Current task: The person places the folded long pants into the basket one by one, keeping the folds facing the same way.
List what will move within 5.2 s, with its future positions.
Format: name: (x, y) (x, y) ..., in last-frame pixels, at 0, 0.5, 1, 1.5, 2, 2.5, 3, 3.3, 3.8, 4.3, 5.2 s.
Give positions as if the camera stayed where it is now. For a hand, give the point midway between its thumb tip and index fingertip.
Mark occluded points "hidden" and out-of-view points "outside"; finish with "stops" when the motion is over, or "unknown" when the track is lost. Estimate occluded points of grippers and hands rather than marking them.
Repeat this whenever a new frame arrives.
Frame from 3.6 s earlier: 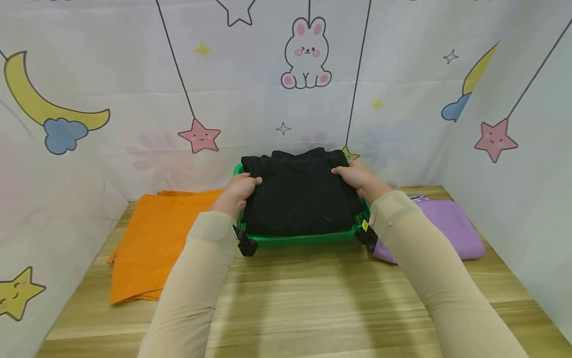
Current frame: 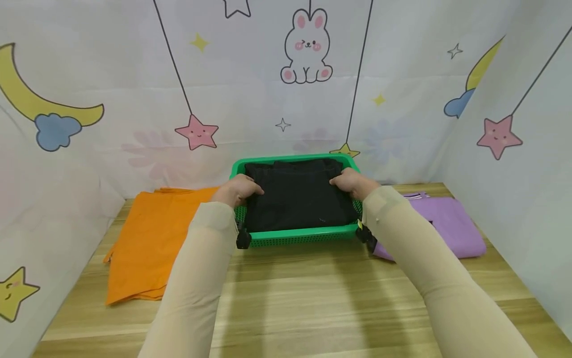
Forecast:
left hand: (256, 186) (256, 186) (256, 187) (257, 188) (258, 191) (258, 194) (258, 198) (258, 199) (258, 206) stops
right hand: (330, 176) (330, 178) (329, 181) (330, 183) (329, 185) (329, 187) (328, 190) (327, 192) (324, 199) (324, 202) (326, 196)

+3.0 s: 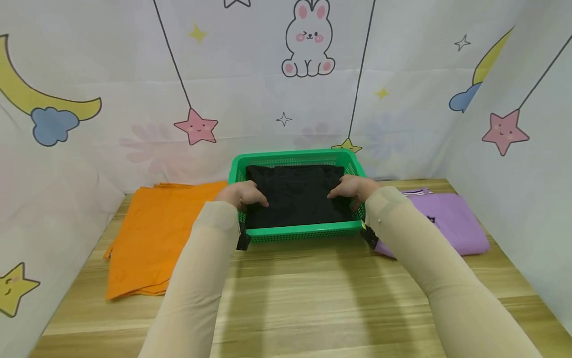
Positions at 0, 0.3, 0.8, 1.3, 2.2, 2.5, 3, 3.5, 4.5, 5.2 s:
right hand: (329, 186) (328, 189) (325, 196) (325, 198) (327, 193) (326, 193) (326, 195) (327, 194) (325, 184) unknown

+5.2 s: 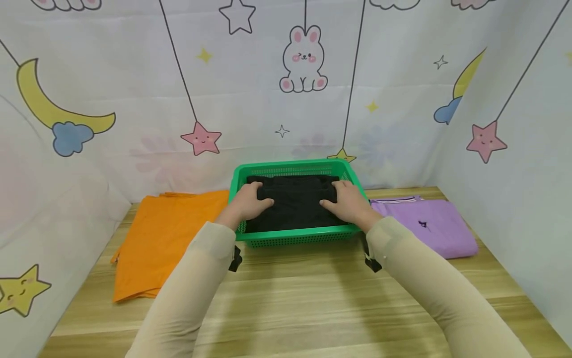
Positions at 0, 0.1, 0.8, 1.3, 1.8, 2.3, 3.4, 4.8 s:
left hand: (263, 191) (263, 190) (261, 189) (257, 189) (251, 189) unknown

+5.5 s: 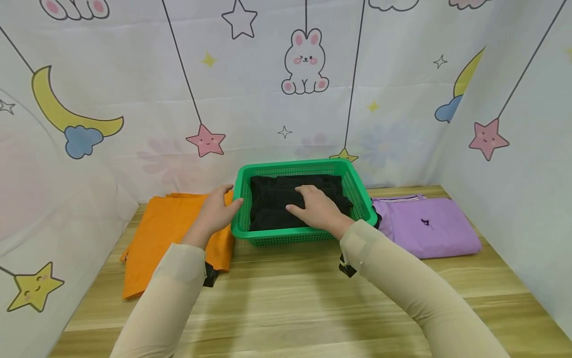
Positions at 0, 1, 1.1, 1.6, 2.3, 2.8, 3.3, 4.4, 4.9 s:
left hand: (233, 191) (229, 194) (229, 195) (226, 196) (222, 199) (221, 202) (219, 203) (213, 205) (210, 206)

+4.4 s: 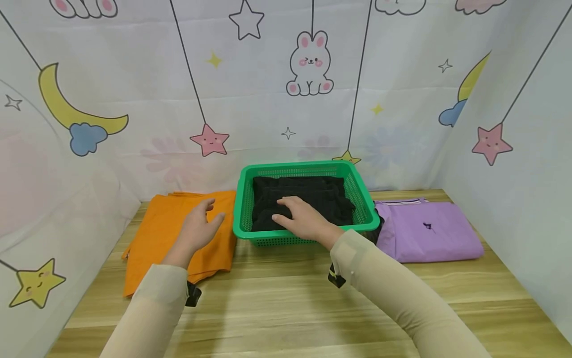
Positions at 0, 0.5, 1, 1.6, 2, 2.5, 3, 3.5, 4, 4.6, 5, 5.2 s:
left hand: (216, 205) (213, 205) (210, 207) (207, 210) (206, 211) (204, 212) (202, 212) (199, 213) (196, 213) (193, 214) stops

